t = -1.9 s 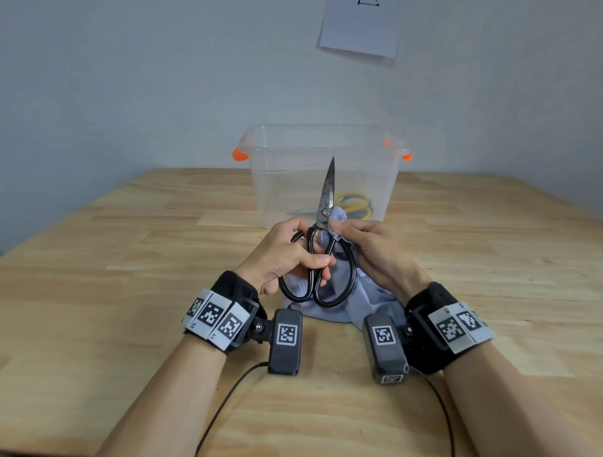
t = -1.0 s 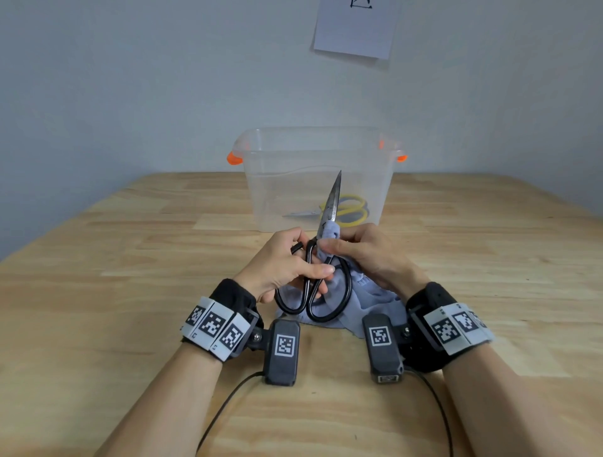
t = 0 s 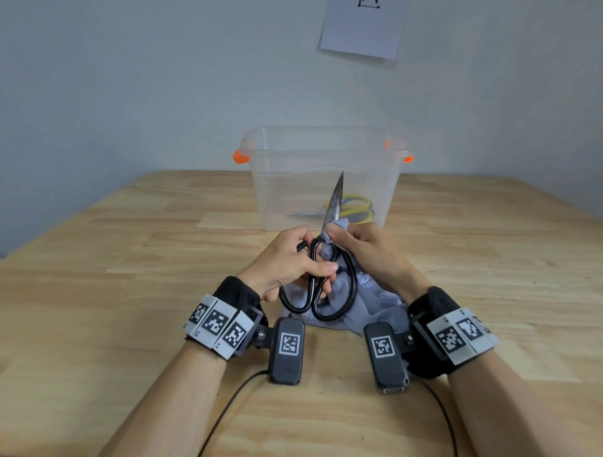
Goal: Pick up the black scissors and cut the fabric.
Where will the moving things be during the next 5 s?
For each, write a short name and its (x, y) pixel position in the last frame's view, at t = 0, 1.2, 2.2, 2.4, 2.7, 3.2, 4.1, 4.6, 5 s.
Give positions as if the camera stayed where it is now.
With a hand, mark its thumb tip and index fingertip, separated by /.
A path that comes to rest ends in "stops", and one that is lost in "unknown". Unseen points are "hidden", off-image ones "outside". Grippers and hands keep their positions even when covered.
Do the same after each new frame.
right hand: (331, 225)/(335, 255) (319, 241)/(319, 248) (324, 227)/(327, 251) (322, 226)/(348, 257) (322, 233)/(323, 252) (325, 229)/(336, 260) (330, 234)/(339, 260) (352, 214)/(338, 233) (344, 227)/(335, 228)

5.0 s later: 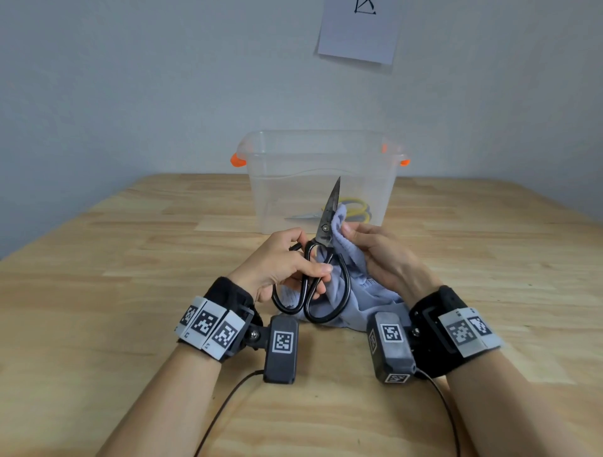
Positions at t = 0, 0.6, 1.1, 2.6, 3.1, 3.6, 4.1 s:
right hand: (340, 230)/(332, 231) (323, 241)/(352, 258) (335, 225)/(338, 248) (339, 237)/(339, 249) (343, 233)/(334, 227) (331, 237)/(341, 229) (330, 230)/(353, 256)

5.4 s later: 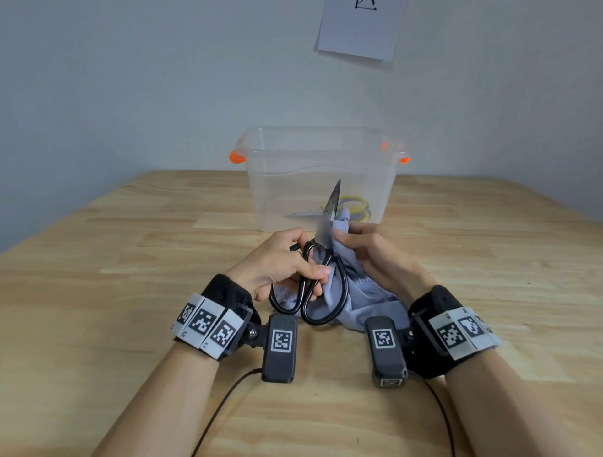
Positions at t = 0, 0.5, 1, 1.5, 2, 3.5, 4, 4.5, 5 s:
left hand: (324, 275)/(307, 255) (325, 280)/(310, 259) (325, 277)/(308, 258) (326, 279)/(310, 258) (328, 282)/(311, 259) (325, 282)/(310, 260) (334, 284)/(314, 262) stops
right hand: (333, 235)/(323, 237) (327, 230)/(326, 235) (343, 221)/(337, 228) (326, 237)/(322, 235) (334, 224)/(334, 226) (317, 237)/(326, 239) (325, 219)/(339, 247) (334, 213)/(343, 247) (326, 219)/(339, 246)

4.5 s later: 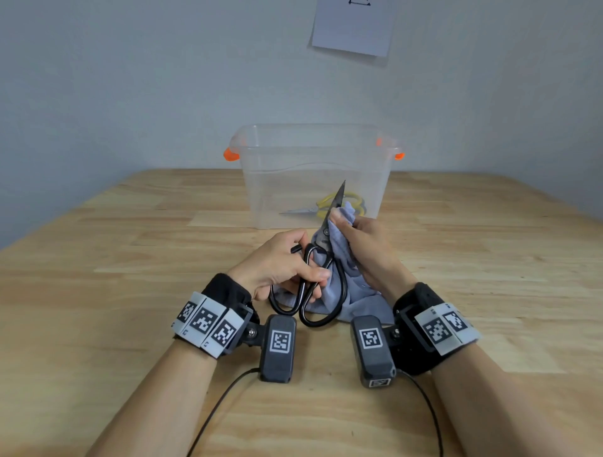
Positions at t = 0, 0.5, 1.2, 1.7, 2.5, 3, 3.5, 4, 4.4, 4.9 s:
right hand: (328, 209)/(338, 243) (321, 216)/(334, 243) (347, 200)/(350, 244) (322, 222)/(352, 244) (321, 221)/(337, 245) (339, 213)/(355, 239) (348, 226)/(349, 225) (331, 226)/(334, 221) (327, 222)/(343, 228) (325, 225)/(333, 222)

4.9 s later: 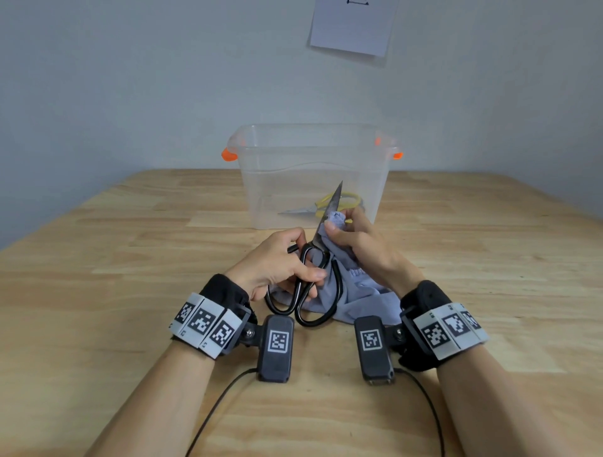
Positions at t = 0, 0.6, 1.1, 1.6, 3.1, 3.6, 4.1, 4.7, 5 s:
black-handled scissors: (316, 251) (320, 255) (325, 256) (326, 257) (326, 258) (330, 262) (325, 258) (330, 259) (325, 256)
light blue-gray fabric: (353, 284) (353, 280) (354, 276) (355, 271) (355, 276) (357, 270) (355, 272) (358, 269) (356, 266)
left hand: (322, 277)/(307, 255) (323, 282)/(313, 263) (327, 283)/(317, 263) (329, 283)/(316, 265) (327, 287)/(319, 272) (330, 291)/(321, 277) (326, 284)/(313, 269) (330, 289)/(318, 272) (327, 283)/(313, 267)
right hand: (323, 225)/(331, 222) (322, 217)/(353, 211) (337, 209)/(364, 214) (351, 199)/(373, 209) (333, 212)/(356, 212) (351, 203)/(371, 210) (333, 218)/(354, 209) (350, 202)/(375, 209) (357, 203)/(371, 208)

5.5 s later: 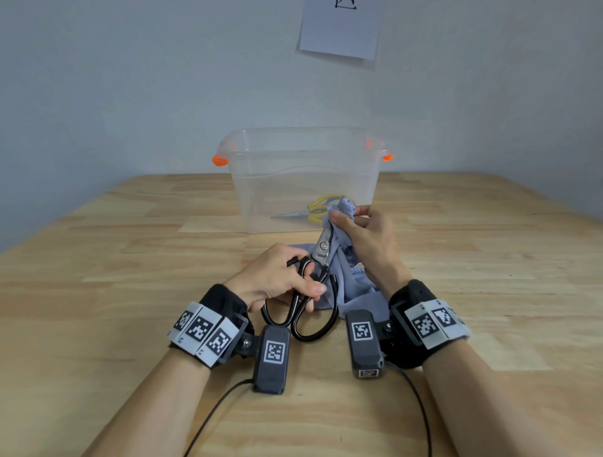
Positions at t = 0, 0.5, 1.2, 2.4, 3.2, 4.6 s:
black-handled scissors: (318, 264) (322, 266) (316, 259) (318, 267) (317, 266) (300, 270)
light blue-gray fabric: (348, 273) (352, 267) (349, 277) (356, 278) (351, 270) (342, 251)
left hand: (319, 292)/(305, 275) (324, 293)/(310, 276) (319, 287)/(306, 271) (320, 300)/(313, 285) (310, 307)/(297, 279) (295, 307)/(280, 279)
right hand: (332, 210)/(345, 215) (355, 199)/(367, 206) (336, 232)/(326, 230) (331, 231)/(329, 226) (335, 208)/(331, 228) (352, 202)/(355, 213)

